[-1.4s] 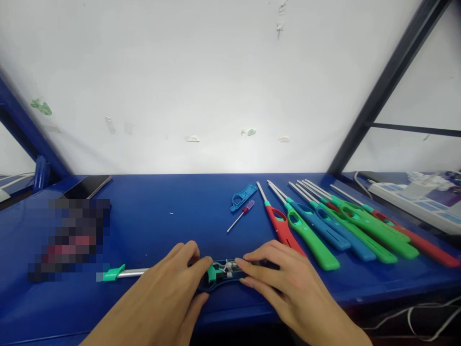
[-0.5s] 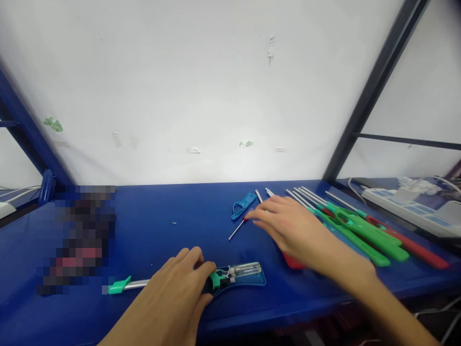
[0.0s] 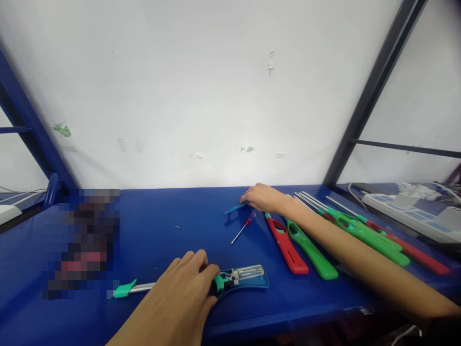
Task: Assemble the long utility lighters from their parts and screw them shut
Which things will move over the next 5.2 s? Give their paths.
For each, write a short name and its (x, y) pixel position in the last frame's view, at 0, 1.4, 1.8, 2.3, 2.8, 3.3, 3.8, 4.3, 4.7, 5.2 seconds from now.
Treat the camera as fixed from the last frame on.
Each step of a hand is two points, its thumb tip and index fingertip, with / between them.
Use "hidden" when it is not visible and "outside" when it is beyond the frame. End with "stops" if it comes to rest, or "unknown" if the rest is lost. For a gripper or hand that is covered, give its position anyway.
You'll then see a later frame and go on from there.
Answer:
blue long utility lighter body: (227, 281) (218, 286) (220, 286) (220, 286) (221, 286) (221, 278) (226, 279) (232, 270) (235, 275) (239, 277)
blue lighter casing half: (238, 207) (230, 277) (230, 279) (229, 280) (230, 280) (231, 281) (233, 283) (240, 271) (241, 278) (242, 280)
turquoise lighter collar: (125, 289) hidden hidden hidden (124, 292) (126, 278) (136, 283) (137, 249) (146, 259) (154, 256)
left hand: (205, 291)/(216, 287) (190, 273)/(202, 281) (183, 280)/(198, 284) (187, 281)/(200, 283) (184, 286)/(199, 283) (184, 273)/(198, 277) (201, 283)/(217, 272) (200, 275)/(227, 264) (218, 270)/(230, 269) (231, 271)/(238, 274)
right hand: (244, 210)/(240, 203) (231, 293)/(217, 271) (241, 288)/(229, 270) (241, 289)/(229, 272) (240, 289)/(229, 273) (244, 288)/(232, 270) (242, 284)/(235, 282) (244, 281)/(239, 264) (242, 284)/(245, 270) (243, 290)/(241, 280)

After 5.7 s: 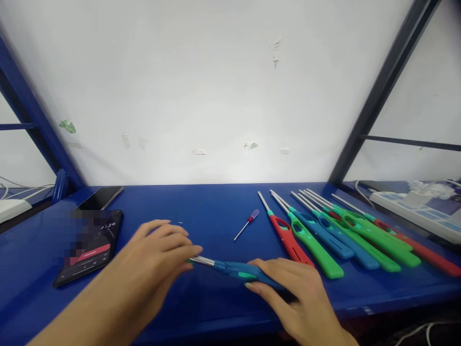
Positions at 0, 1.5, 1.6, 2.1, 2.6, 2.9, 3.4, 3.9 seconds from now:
blue long utility lighter body: (238, 272) (234, 274) (233, 271) (234, 274) (232, 275) (230, 276) (231, 269) (231, 264)
turquoise lighter collar: hidden hidden (218, 268) (207, 270) (201, 270) (199, 271) (205, 262) (205, 263)
left hand: (189, 252)/(201, 259) (203, 266)/(221, 277) (202, 267)/(218, 274) (206, 270)/(221, 271) (169, 237)/(183, 227) (169, 229)/(179, 218) (171, 231)/(173, 238) (168, 230)/(168, 238)
right hand: (250, 283)/(246, 273) (244, 283)/(239, 268) (242, 283)/(236, 263) (268, 258)/(252, 251) (255, 266)/(243, 265) (246, 279)/(237, 262) (253, 274)/(244, 266) (250, 288)/(240, 289)

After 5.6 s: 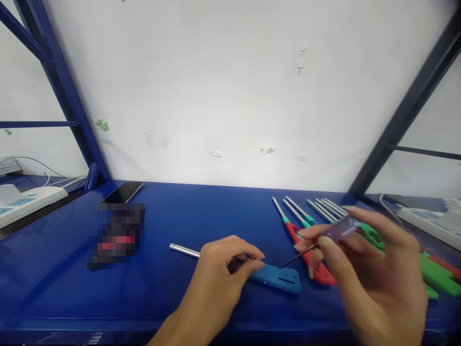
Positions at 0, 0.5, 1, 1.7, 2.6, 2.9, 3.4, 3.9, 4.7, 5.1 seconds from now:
blue long utility lighter body: (261, 274) (261, 274) (261, 274) (261, 274) (261, 274) (261, 274) (261, 274) (261, 274) (253, 260) (253, 258)
small purple and red screwdriver: (323, 240) (316, 245) (322, 248) (354, 248) (344, 253) (345, 252) (352, 253) (350, 256) (317, 246) (318, 243)
tiny silver screw: hidden (271, 273) (273, 274) hidden (291, 275) (294, 277) (294, 277) (297, 276) hidden hidden
left hand: (259, 260)/(267, 265) (269, 274)/(279, 274) (271, 277)/(282, 273) (276, 267)/(290, 276) (283, 275)/(297, 278) (282, 276)/(299, 278) (284, 278)/(301, 280) (288, 278)/(305, 279) (287, 273)/(302, 269) (287, 270)/(303, 269)
right hand: (323, 240)/(346, 211) (318, 247)/(342, 220) (324, 247)/(353, 223) (358, 245)/(398, 223) (343, 250)/(381, 228) (350, 250)/(379, 228) (350, 249)/(390, 227) (346, 252)/(388, 227) (310, 246)/(318, 221) (309, 243)/(318, 220)

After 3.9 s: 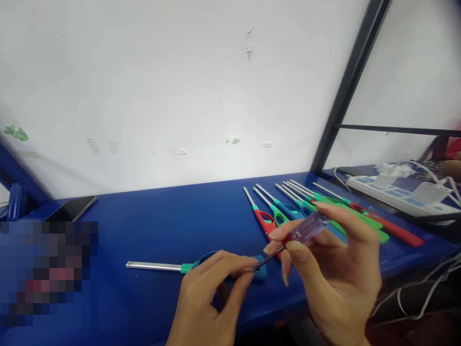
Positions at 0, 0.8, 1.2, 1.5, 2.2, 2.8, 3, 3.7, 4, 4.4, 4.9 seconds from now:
blue long utility lighter body: (215, 261) (211, 263) (210, 262) (209, 265) (210, 265) (209, 265) (207, 265) (176, 282) (175, 280) stops
small purple and red screwdriver: (292, 240) (273, 233) (274, 229) (275, 229) (278, 229) (277, 231) (277, 232) (236, 237) (233, 234) (238, 227) (231, 237)
turquoise lighter collar: (187, 268) (188, 267) (187, 267) (187, 272) (189, 271) (189, 271) (187, 272) (153, 297) (150, 294) stops
left hand: (248, 272)/(262, 269) (255, 263)/(267, 256) (254, 260)/(267, 255) (251, 257)/(266, 257) (253, 258)/(269, 259) (254, 260)/(270, 262) (253, 269)/(267, 255) (225, 278)/(237, 258) (223, 273)/(233, 255) stops
right hand: (287, 238)/(315, 208) (266, 235)/(267, 210) (265, 232)/(268, 208) (266, 231)/(268, 209) (270, 233)/(271, 209) (269, 235)/(270, 211) (273, 236)/(272, 213) (232, 239)/(219, 220) (223, 240)/(215, 227) (228, 226)/(221, 217) (233, 226)/(210, 213)

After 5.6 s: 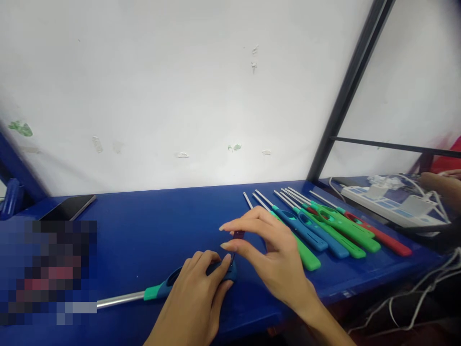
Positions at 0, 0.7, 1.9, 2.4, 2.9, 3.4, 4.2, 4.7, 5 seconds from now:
blue long utility lighter body: (174, 281) (175, 280) (175, 280) (174, 281) (173, 280) (174, 281) (174, 281) (175, 278) (194, 260)
small purple and red screwdriver: (238, 237) (240, 233) (235, 242) (233, 243) (237, 241) (235, 233) (235, 230) (271, 218) (241, 222)
turquoise lighter collar: (151, 293) (152, 292) (152, 292) (152, 294) (152, 293) (152, 293) (153, 294) (153, 291) (174, 256)
left hand: (223, 275)/(234, 259) (223, 276)/(234, 257) (221, 275)/(234, 260) (221, 277)/(234, 258) (221, 277)/(233, 258) (221, 278)/(233, 257) (222, 276)/(234, 257) (221, 277)/(234, 259) (221, 283)/(246, 269)
right hand: (229, 237)/(220, 226) (232, 230)/(225, 221) (229, 242)/(217, 231) (235, 234)/(220, 222) (235, 234)/(216, 227) (228, 235)/(218, 220) (234, 234)/(219, 213) (262, 216)/(259, 218) (246, 229)/(236, 232)

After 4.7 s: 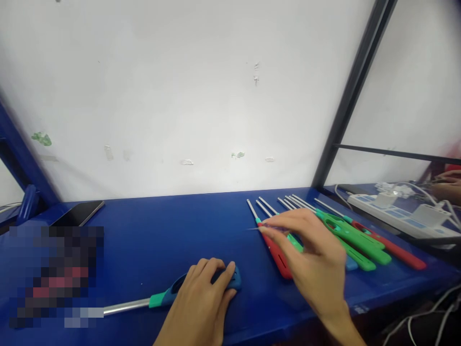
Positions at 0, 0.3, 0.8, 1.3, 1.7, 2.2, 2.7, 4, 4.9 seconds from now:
blue long utility lighter body: (179, 286) (198, 269) (219, 254) (224, 249) stops
small purple and red screwdriver: hidden (245, 230) (230, 227) stops
turquoise lighter collar: (156, 300) (178, 263) (208, 235) (219, 231) stops
red long utility lighter: (277, 254) (277, 254) (277, 254) (277, 254) (241, 242) (243, 249) (242, 251) (241, 247) (241, 247)
green long utility lighter: (295, 244) (295, 244) (295, 244) (295, 244) (264, 257) (263, 261) (261, 264) stops
blue long utility lighter: (310, 243) (310, 243) (310, 243) (310, 243) (277, 239) hidden (275, 239) (235, 264) (233, 260)
blue long utility lighter: (349, 262) (349, 262) (349, 262) (349, 262) (287, 244) (288, 245) (274, 226) stops
green long utility lighter: (357, 256) (357, 256) (357, 256) (339, 251) (297, 247) (299, 249) (293, 234) stops
green long utility lighter: (364, 244) (364, 244) (364, 244) (347, 247) (312, 250) hidden hidden (320, 250) (320, 250)
red long utility lighter: (395, 250) (395, 250) (395, 250) (372, 255) (363, 257) (351, 249) stops
left hand: (224, 287)/(237, 268) (224, 293)/(250, 279) (224, 310)/(245, 292) (226, 301)/(247, 265) (229, 299)/(252, 259) (230, 299)/(253, 277) (229, 298)/(252, 274) (215, 271)/(232, 244) (197, 266)/(219, 256)
right hand: (265, 225)/(262, 227) (249, 238)/(239, 240) (286, 217)/(279, 213) (325, 221)/(328, 218) (303, 224)/(302, 219) (290, 222)/(281, 221) (272, 242)/(267, 234) (274, 262)/(242, 253) (277, 239)/(251, 230)

